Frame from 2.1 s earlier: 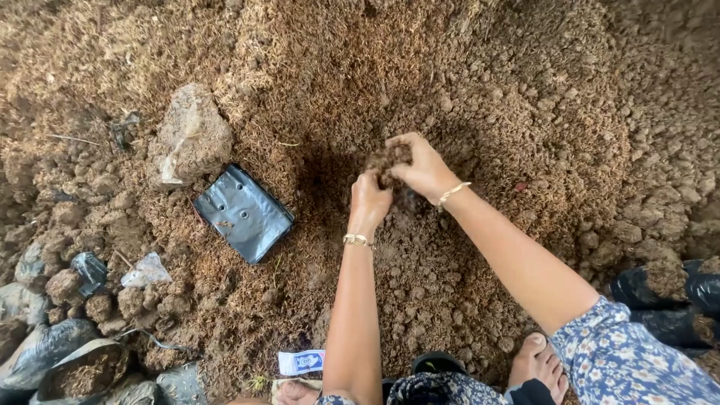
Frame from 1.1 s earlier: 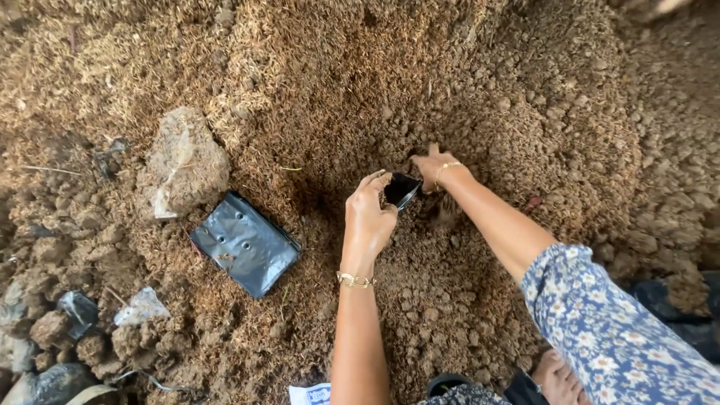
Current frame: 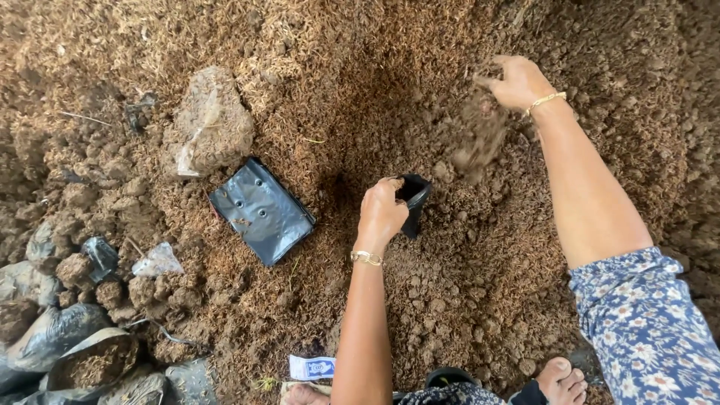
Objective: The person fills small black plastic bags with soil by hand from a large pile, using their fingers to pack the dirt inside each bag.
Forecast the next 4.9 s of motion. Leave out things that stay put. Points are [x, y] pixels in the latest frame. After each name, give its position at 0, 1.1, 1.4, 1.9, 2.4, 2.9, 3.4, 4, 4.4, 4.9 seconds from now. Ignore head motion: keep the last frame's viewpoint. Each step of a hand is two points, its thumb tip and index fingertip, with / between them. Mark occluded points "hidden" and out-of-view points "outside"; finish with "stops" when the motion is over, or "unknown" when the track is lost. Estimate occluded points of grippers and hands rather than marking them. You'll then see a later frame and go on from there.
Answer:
small black plastic planting bag: [413, 201] [407, 203] [409, 203] [411, 214] [414, 211] [389, 162] [436, 213] [432, 216] [429, 223] [425, 224]
left hand: [392, 206]/[399, 184] [395, 207]/[390, 190] [395, 205]/[394, 186] [408, 206]/[398, 184] [409, 203]/[408, 188] [383, 189]/[373, 155] [426, 223]/[426, 194] [421, 224]/[422, 196] [424, 214]/[419, 203] [418, 218]/[415, 195]
right hand: [488, 88]/[493, 70] [421, 179]/[424, 133] [424, 197]/[419, 167] [417, 155]/[420, 146] [432, 190]/[417, 176] [394, 327]/[374, 286] [453, 131]/[454, 138] [456, 220]/[448, 200] [437, 173]/[442, 172] [470, 197]/[438, 187]

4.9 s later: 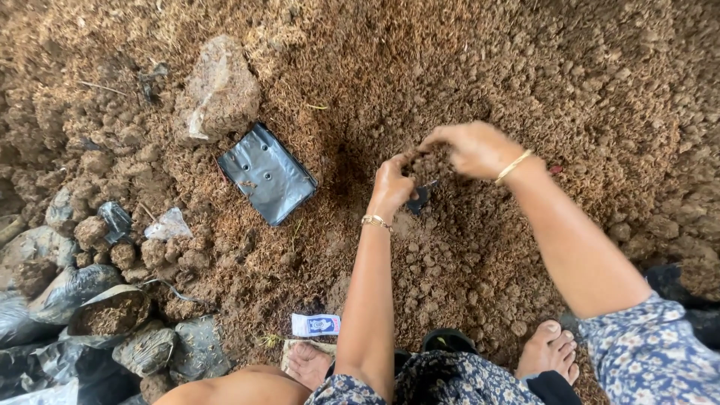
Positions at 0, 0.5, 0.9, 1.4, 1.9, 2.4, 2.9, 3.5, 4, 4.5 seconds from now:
small black plastic planting bag: [420, 189] [417, 193] [424, 186] [422, 181] [414, 191] [413, 189] [413, 188] [350, 124] [419, 180] [409, 176]
left hand: [412, 182]/[410, 162] [413, 184]/[413, 167] [411, 188]/[424, 177] [408, 180]/[410, 164] [409, 181]/[406, 170] [409, 181]/[409, 170] [409, 188]/[411, 170] [339, 150]/[330, 119] [402, 182]/[408, 159] [400, 181]/[399, 158]
right hand: [460, 155]/[431, 149] [432, 181]/[420, 182] [442, 170]/[447, 144] [439, 198]/[447, 182] [403, 144]/[407, 137] [438, 172]/[417, 170] [420, 172]/[410, 157] [328, 191]/[337, 170] [435, 148]/[448, 138] [454, 213]/[450, 195]

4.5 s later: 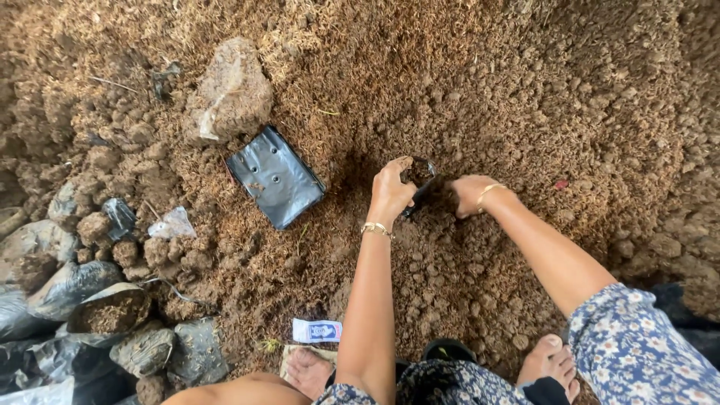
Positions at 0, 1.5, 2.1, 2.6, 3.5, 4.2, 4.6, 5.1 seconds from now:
small black plastic planting bag: [421, 182] [405, 195] [396, 155] [396, 164] [401, 154] [409, 150] [397, 153] [402, 166]
left hand: [411, 187]/[411, 165] [391, 179]/[384, 166] [371, 153]/[373, 141] [367, 161]/[375, 151] [366, 154]/[382, 146] [390, 145]/[395, 128] [369, 151]/[367, 135] [370, 175]/[369, 143]
right hand: [462, 222]/[458, 203] [454, 207]/[450, 200] [450, 193]/[439, 163] [459, 124]/[437, 136] [450, 167]/[446, 121] [451, 153]/[451, 125] [446, 166]/[437, 147] [432, 166]/[435, 146]

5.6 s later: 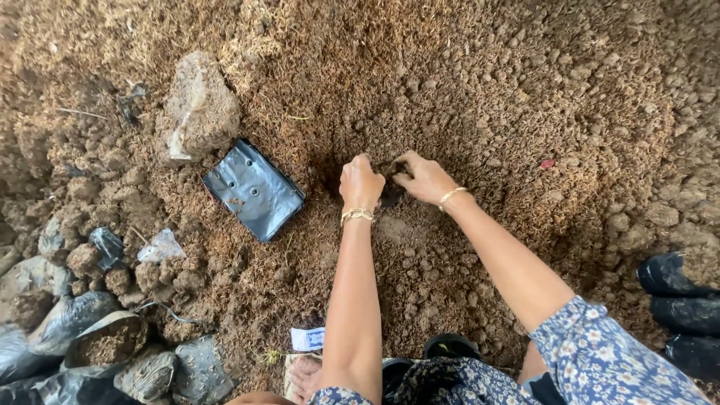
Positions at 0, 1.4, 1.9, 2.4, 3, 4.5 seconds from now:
left hand: [375, 179]/[365, 164] [378, 178]/[376, 173] [382, 190]/[380, 180] [391, 173]/[387, 168] [385, 170]/[390, 169] [388, 183]/[388, 181]
right hand: [396, 184]/[397, 169] [408, 168]/[408, 151] [425, 147]/[441, 125] [430, 196]/[433, 162] [454, 119]/[421, 129] [410, 151]/[392, 147]

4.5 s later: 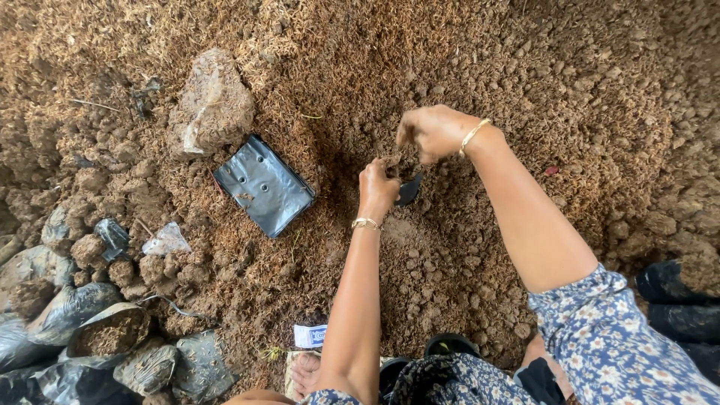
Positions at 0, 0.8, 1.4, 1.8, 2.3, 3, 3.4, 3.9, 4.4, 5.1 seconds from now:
left hand: [397, 181]/[396, 180] [398, 182]/[395, 178] [397, 181]/[394, 179] [401, 177]/[397, 172] [395, 179]/[394, 176] [384, 180]/[384, 171] [389, 175]/[396, 161] [403, 174]/[383, 159] [394, 179]/[389, 167] [409, 175]/[404, 172]
right hand: [422, 148]/[403, 145] [441, 167]/[432, 145] [434, 103]/[457, 87] [446, 211]/[436, 180] [420, 145]/[424, 131] [399, 175]/[396, 172] [404, 185]/[398, 177] [418, 221]/[423, 186] [410, 151]/[410, 133] [417, 164]/[413, 156]

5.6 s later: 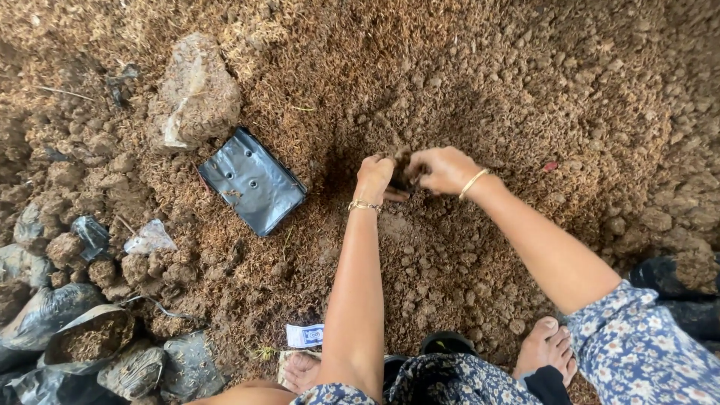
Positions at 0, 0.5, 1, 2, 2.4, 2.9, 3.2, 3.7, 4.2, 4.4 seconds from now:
small black plastic planting bag: [401, 181] [409, 180] [401, 181] [405, 183] [400, 186] [401, 184] [407, 177] [417, 187] [400, 182] [397, 184]
left hand: [395, 165]/[386, 158] [397, 169]/[387, 158] [381, 163]/[378, 161] [393, 167]/[390, 168] [389, 167]/[376, 157] [408, 156]/[396, 153] [397, 160]/[389, 157] [415, 150]/[398, 158] [398, 163]/[387, 157] [387, 149]/[387, 152]
right hand: [421, 182]/[411, 174] [444, 200]/[440, 182] [407, 166]/[408, 147] [438, 186]/[438, 175] [401, 149]/[399, 137] [446, 158]/[440, 135] [442, 164]/[434, 161] [424, 206]/[428, 191] [400, 157]/[395, 144] [421, 139]/[410, 118]

